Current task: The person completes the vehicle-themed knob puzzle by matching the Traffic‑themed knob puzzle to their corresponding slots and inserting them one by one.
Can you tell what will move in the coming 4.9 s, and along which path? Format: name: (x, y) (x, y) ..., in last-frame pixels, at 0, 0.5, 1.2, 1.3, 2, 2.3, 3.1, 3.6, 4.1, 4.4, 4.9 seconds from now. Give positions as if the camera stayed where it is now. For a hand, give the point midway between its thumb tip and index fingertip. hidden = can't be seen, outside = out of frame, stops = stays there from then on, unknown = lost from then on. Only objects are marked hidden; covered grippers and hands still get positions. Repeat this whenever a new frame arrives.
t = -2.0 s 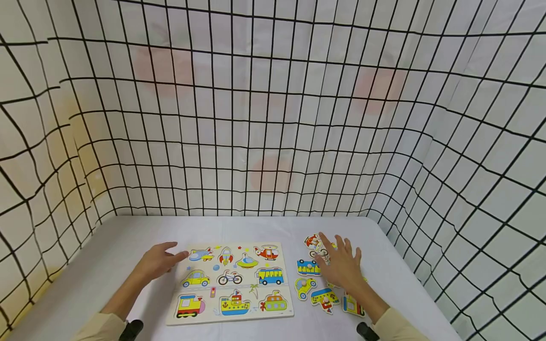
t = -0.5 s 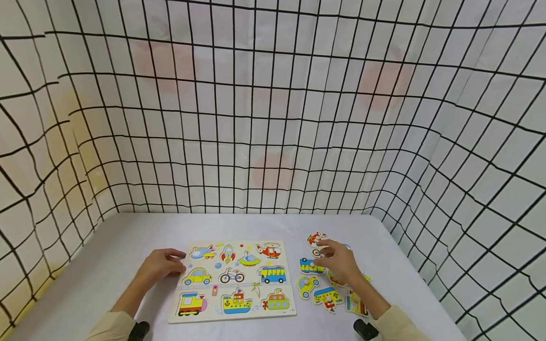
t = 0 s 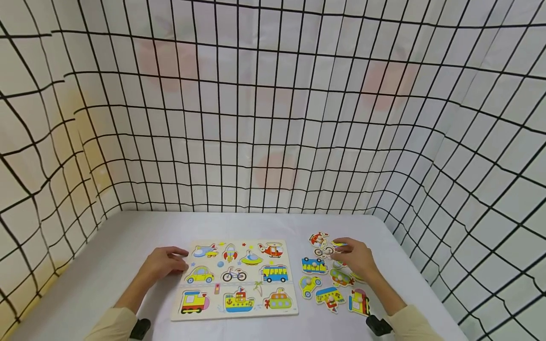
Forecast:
blue and yellow airplane puzzle piece: (339, 245) (339, 245) (339, 245) (339, 245) (339, 245) (339, 246) (339, 245) (336, 240) (319, 238) (304, 240) (272, 249)
right hand: (337, 248) (351, 249) (352, 245) (351, 244) (348, 246) (348, 246) (347, 246) (345, 241) (328, 238) (313, 240) (281, 248)

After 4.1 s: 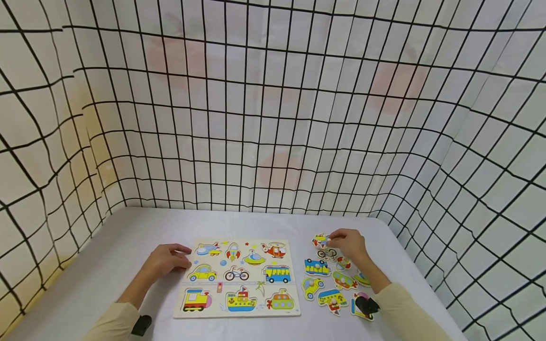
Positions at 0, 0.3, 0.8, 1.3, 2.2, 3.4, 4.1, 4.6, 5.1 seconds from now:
blue and yellow airplane puzzle piece: (323, 240) (308, 241) (276, 250) (250, 256) (219, 256) (218, 258) stops
right hand: (332, 240) (317, 242) (285, 249) (258, 254) (227, 255) (226, 258) (224, 258) (225, 259) (221, 254)

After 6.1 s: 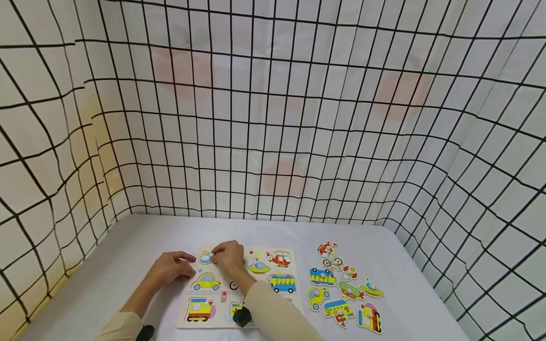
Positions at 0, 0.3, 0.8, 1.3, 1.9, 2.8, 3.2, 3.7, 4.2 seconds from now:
right hand: (216, 254) (216, 253) (218, 251) (242, 241) (285, 232) (346, 250) (351, 261) (352, 270) (351, 271)

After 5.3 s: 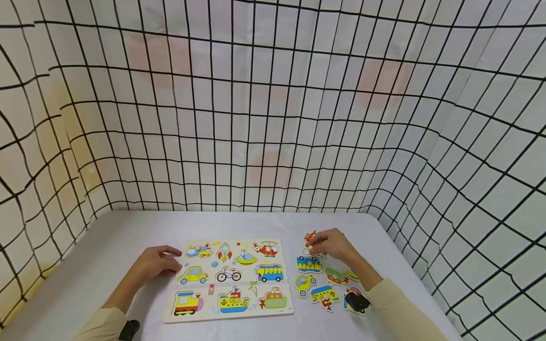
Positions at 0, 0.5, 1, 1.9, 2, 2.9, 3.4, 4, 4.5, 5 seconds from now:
red and white rocket puzzle piece: (312, 250) (281, 250) (253, 250) (239, 254) (239, 254) (237, 255) (235, 255) (231, 255) (226, 254) (226, 255)
right hand: (313, 248) (283, 248) (255, 248) (241, 252) (241, 252) (240, 253) (238, 254) (235, 253) (228, 254) (228, 255)

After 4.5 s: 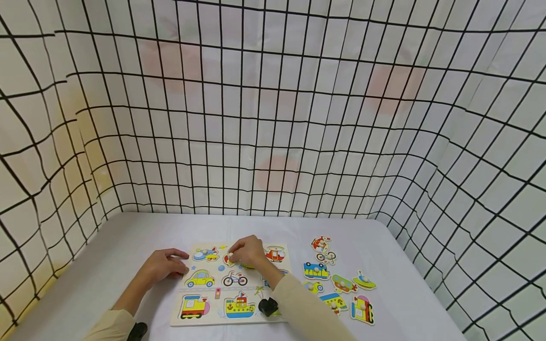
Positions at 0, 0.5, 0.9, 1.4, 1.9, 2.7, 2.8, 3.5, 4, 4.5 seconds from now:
right hand: (234, 255) (234, 256) (236, 253) (255, 245) (293, 242) (355, 257) (360, 262) (368, 278) (367, 278) (363, 270)

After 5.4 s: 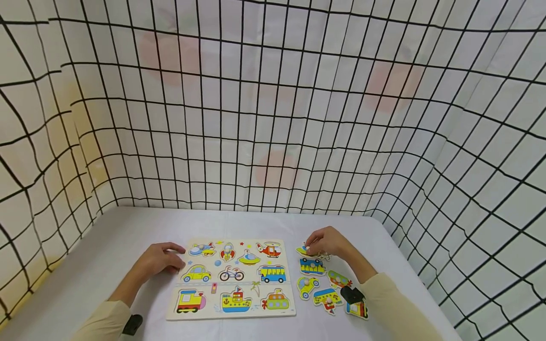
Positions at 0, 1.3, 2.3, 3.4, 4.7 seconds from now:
yellow and blue flying saucer puzzle piece: (307, 250) (250, 258) stops
right hand: (310, 249) (254, 256) (252, 256) (257, 251) (318, 234)

